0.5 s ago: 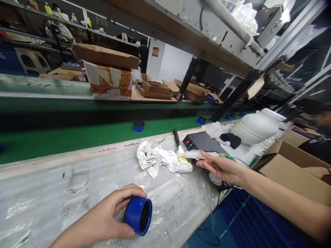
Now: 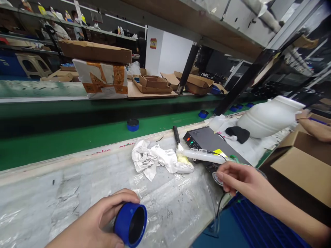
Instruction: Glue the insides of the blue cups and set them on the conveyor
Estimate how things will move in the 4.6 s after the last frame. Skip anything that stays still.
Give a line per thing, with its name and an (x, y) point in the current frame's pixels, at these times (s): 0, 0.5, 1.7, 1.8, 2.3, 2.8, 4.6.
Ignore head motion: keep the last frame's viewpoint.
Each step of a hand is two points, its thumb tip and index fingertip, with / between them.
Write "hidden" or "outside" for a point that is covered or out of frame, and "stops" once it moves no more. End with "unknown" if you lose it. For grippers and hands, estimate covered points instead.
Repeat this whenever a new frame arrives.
blue cup: (130, 224) (131, 224) (132, 223) (132, 223) (132, 223) (129, 219) (100, 202)
glue syringe with green cap and hose: (208, 157) (209, 157) (207, 148) (205, 150) (199, 157) hidden (173, 172)
crumpled white rag: (144, 159) (144, 159) (144, 159) (144, 159) (144, 159) (144, 159) (142, 136)
left hand: outside/(137, 204) outside/(137, 205) outside/(139, 202) outside/(139, 202) outside/(140, 204) outside/(135, 199) (71, 223)/(113, 186)

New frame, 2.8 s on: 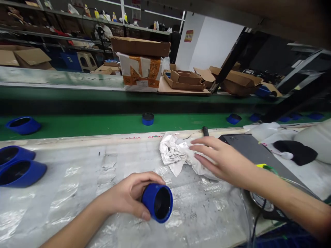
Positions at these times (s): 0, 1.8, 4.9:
blue cup: (157, 202) (137, 179) (149, 168)
glue syringe with green cap and hose: hidden (214, 171) (234, 165)
crumpled white rag: (173, 153) (179, 128) (169, 162)
left hand: (146, 231)/(163, 186) (118, 187)/(145, 168) (157, 178)/(153, 156)
right hand: (194, 156)/(187, 148) (180, 130)/(182, 131) (233, 169)/(227, 163)

